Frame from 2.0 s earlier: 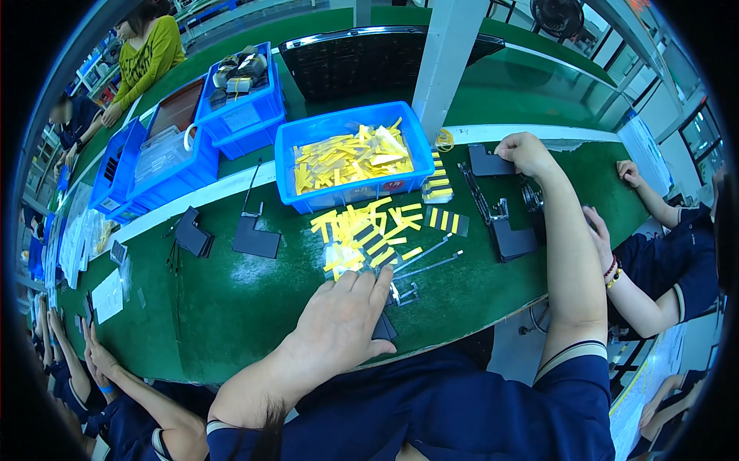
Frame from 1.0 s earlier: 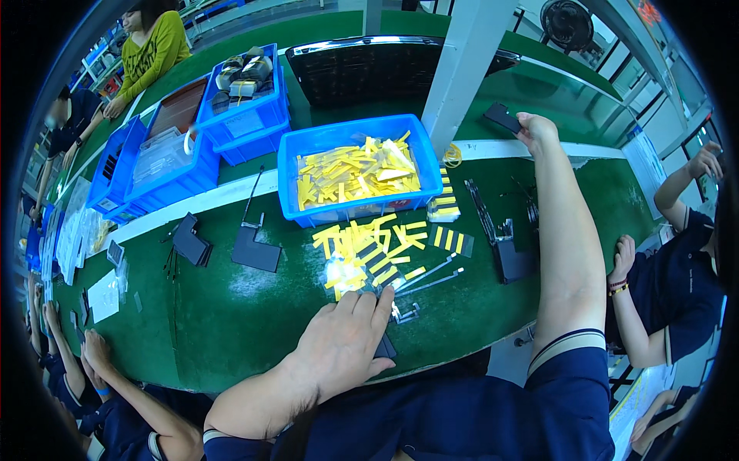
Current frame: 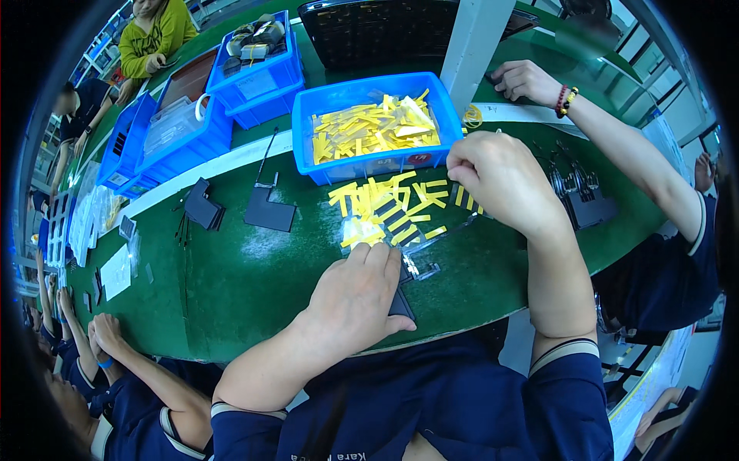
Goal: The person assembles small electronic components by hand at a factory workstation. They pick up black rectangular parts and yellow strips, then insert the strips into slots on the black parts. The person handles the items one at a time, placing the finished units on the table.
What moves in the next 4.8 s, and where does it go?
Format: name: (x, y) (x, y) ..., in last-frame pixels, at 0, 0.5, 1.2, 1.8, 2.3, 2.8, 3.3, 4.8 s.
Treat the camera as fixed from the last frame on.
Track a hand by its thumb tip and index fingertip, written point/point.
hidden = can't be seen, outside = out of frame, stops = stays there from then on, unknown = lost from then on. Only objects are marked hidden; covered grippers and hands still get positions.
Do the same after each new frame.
yellow and black striped tape sheet: (397, 224) (392, 215) (398, 182) (395, 205) (431, 179) (417, 163) (481, 112) (402, 238)
left hand: (407, 327)/(391, 256) (407, 321)/(393, 259) (382, 231)/(372, 215) (380, 224)/(376, 214) (396, 276)/(380, 233) (409, 325)/(391, 257) (408, 328)/(392, 260) (398, 254)/(385, 206)
right hand: (457, 170)/(464, 169) (407, 228)/(418, 210) (399, 194)/(411, 193) (383, 216)/(383, 208) (406, 193)/(402, 179) (397, 177)/(392, 161) (455, 116)/(459, 111) (426, 235)/(421, 230)

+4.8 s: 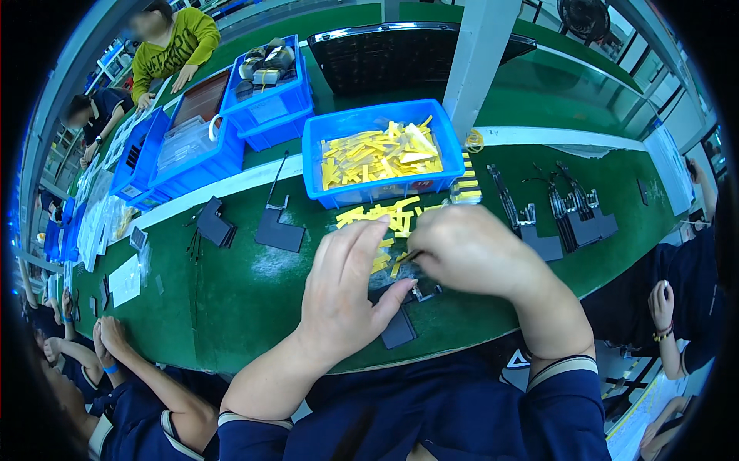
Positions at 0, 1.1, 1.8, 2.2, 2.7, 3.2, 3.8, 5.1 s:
yellow and black striped tape sheet: (405, 259) (390, 263) (419, 251) (426, 238) (426, 238) (426, 238) (426, 238) hidden
black L-shaped part with cable: (396, 323) (396, 323) (396, 323) (401, 297) (395, 273) (395, 278) (392, 272) (387, 257)
black tape strip with yellow backing: hidden hidden (406, 176) (412, 157) (402, 246) (402, 249) (395, 243) (387, 235)
left hand: (401, 274)/(388, 230) (386, 249)/(379, 230) (418, 329)/(401, 264) (414, 325)/(409, 283) (388, 262)/(384, 246) (391, 263)/(387, 245) (388, 261)/(384, 242) (378, 254)/(372, 225)
right hand: (428, 257)/(423, 252) (399, 234)/(402, 229) (431, 226)/(406, 174) (431, 213)/(417, 160) (408, 243)/(413, 236) (409, 242)/(412, 236) (400, 245)/(405, 220) (407, 240)/(403, 222)

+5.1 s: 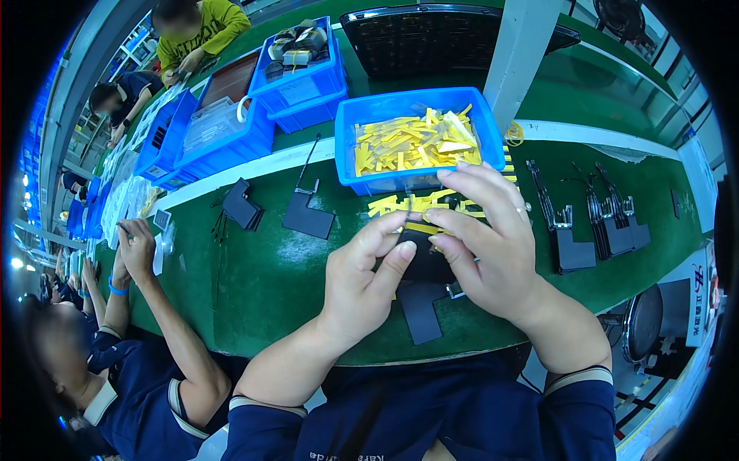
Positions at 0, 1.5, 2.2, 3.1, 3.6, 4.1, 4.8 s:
black L-shaped part with cable: (424, 258) (423, 258) (426, 253) (426, 257) (430, 280) (430, 276) (308, 215)
left hand: (411, 248)/(406, 217) (420, 254)/(411, 226) (409, 245)/(402, 218) (408, 243)/(401, 217) (409, 253)/(411, 225) (413, 249)/(419, 227) (294, 190)/(289, 184)
right hand: (442, 235)/(440, 217) (435, 237)/(439, 229) (454, 205)/(453, 185) (447, 213)/(449, 209) (457, 232)/(443, 209) (452, 237)/(441, 219) (472, 187)/(471, 183)

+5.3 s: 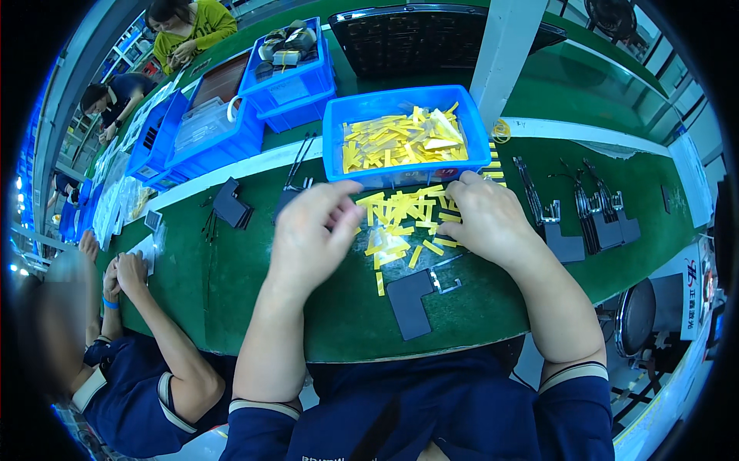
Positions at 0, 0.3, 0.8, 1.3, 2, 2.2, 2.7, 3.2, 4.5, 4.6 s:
yellow and black striped tape sheet: (449, 209) (438, 204) (419, 208) (447, 187) (460, 174) (465, 176) (448, 198) (437, 212) hidden hidden
black L-shaped part with cable: (409, 302) (409, 302) (409, 302) (409, 302) (409, 302) (409, 302) (418, 303) (421, 268) (410, 263) (413, 262)
left hand: (356, 213)/(355, 189) (398, 244)/(401, 220) (404, 235)/(396, 203) (376, 231)/(371, 216) (381, 233)/(376, 219) (426, 303)/(412, 253) (423, 294)/(419, 272) (409, 248)/(404, 227) (399, 239)/(392, 218) (404, 242)/(397, 220)
right hand: (452, 221)/(456, 200) (440, 216)/(451, 206) (414, 232)/(419, 221) (430, 203)/(429, 192) (449, 183)/(445, 169) (453, 183)/(452, 165) (443, 218)/(445, 203) (429, 223)/(430, 211) (430, 236)/(426, 224) (436, 227)/(435, 217)

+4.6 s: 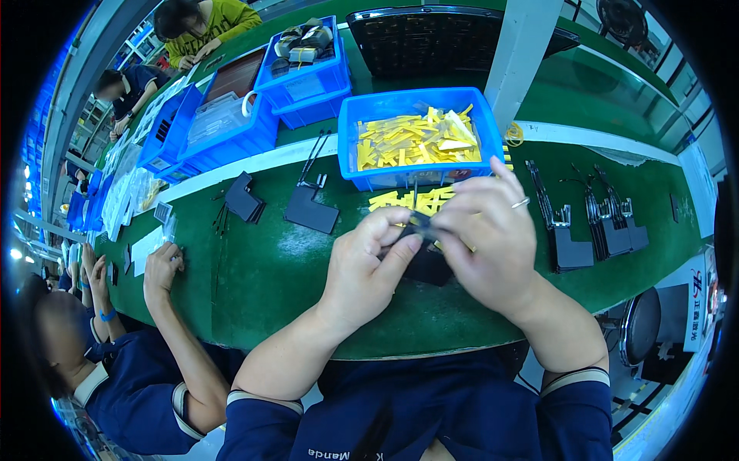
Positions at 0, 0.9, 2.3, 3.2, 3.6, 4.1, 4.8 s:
yellow and black striped tape sheet: hidden hidden hidden (475, 210) (474, 202) (455, 194) (446, 201)
black L-shaped part with cable: (426, 259) (422, 252) (421, 248) (422, 250) (429, 269) (424, 271) (317, 216)
black tape strip with yellow backing: (421, 227) (427, 246) (411, 215) (415, 218) (425, 228) (422, 226) hidden
left hand: (416, 240)/(409, 218) (418, 246)/(419, 213) (404, 228)/(401, 213) (402, 232)/(402, 214) (411, 241)/(414, 222) (412, 238)/(418, 223) (307, 180)/(294, 161)
right hand: (448, 227)/(448, 216) (433, 252)/(433, 243) (453, 207)/(451, 178) (451, 212)/(453, 205) (451, 227)/(453, 220) (446, 232)/(437, 215) (450, 212)/(442, 156)

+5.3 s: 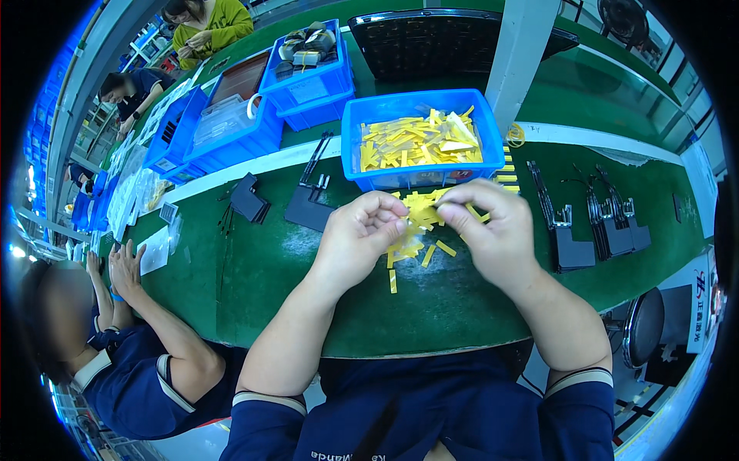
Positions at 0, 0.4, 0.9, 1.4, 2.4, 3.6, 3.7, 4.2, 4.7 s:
yellow and black striped tape sheet: (446, 207) (436, 211) (551, 212) (582, 261) (578, 278) (489, 226) (457, 202) (435, 205) (430, 219)
stack of black L-shaped parts with cables: (573, 251) (573, 251) (574, 249) (575, 248) (562, 266) (427, 297) (423, 301) (413, 302) (413, 302)
black L-shaped part with cable: hidden hidden hidden hidden hidden hidden (421, 287) (431, 252) (431, 258)
left hand: (403, 225)/(402, 216) (412, 235)/(408, 209) (454, 283)/(460, 260) (569, 252)/(549, 227) (552, 228)/(539, 228) (431, 319)/(414, 240) (426, 313)/(412, 237) (423, 228)/(419, 216) (421, 234)/(417, 211)
right hand: (444, 212)/(446, 205) (443, 218)/(441, 206) (557, 210)/(556, 203) (587, 261)/(586, 256) (582, 278)/(580, 275) (489, 237)/(488, 226) (464, 209)/(460, 200) (447, 203)/(446, 189) (441, 214)/(437, 204)

